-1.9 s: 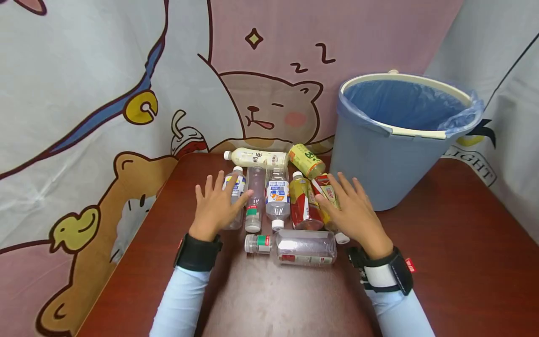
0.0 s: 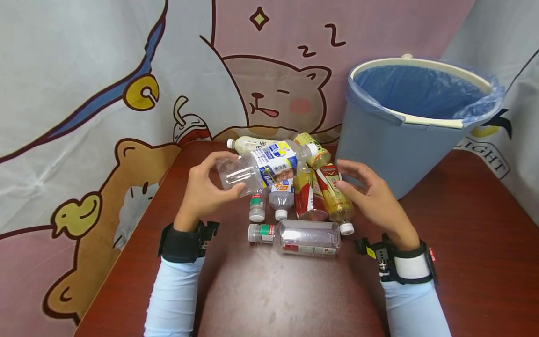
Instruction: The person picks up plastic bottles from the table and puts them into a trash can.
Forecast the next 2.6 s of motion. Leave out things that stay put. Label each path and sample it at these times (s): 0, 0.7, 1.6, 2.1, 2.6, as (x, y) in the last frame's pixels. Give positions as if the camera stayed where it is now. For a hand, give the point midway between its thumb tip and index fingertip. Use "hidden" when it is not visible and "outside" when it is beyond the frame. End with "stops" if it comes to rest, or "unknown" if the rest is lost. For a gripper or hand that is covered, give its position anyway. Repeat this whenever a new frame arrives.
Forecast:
clear bottle with blue and yellow portrait label: (268, 166) (292, 195) (293, 194) (350, 154) (425, 51)
left hand: (237, 172) (252, 194) (255, 192) (264, 180) (271, 185)
right hand: (338, 174) (339, 196) (340, 192) (410, 152) (497, 30)

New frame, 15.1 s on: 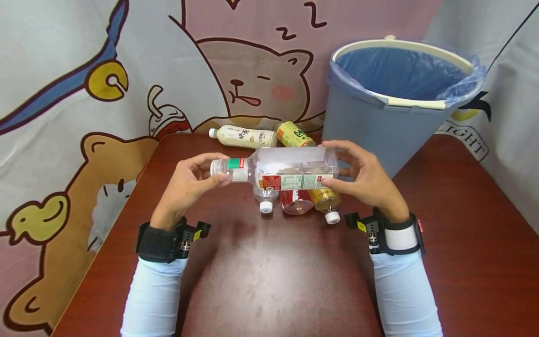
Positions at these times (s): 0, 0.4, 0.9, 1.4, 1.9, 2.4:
clear square bottle with green neck band: (281, 169) (283, 170) (284, 168) (313, 156) (440, 49) (424, 37)
right hand: (324, 164) (325, 164) (328, 163) (364, 154) (521, 30) outside

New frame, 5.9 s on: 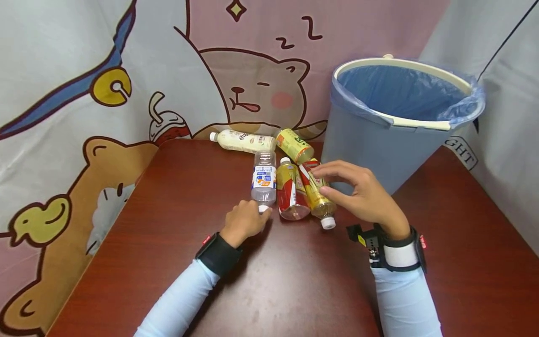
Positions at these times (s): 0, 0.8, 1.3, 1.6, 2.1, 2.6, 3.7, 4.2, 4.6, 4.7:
clear bottle with blue and orange label: (264, 179) (253, 168) (255, 153) (265, 159) (285, 179) (286, 179) (294, 170) hidden hidden hidden
left hand: (262, 214) (229, 175) (214, 162) (216, 164) (228, 176) (232, 176) (225, 160) stops
right hand: (318, 187) (321, 184) (330, 174) (340, 162) (333, 175) (331, 180) (342, 168) unknown

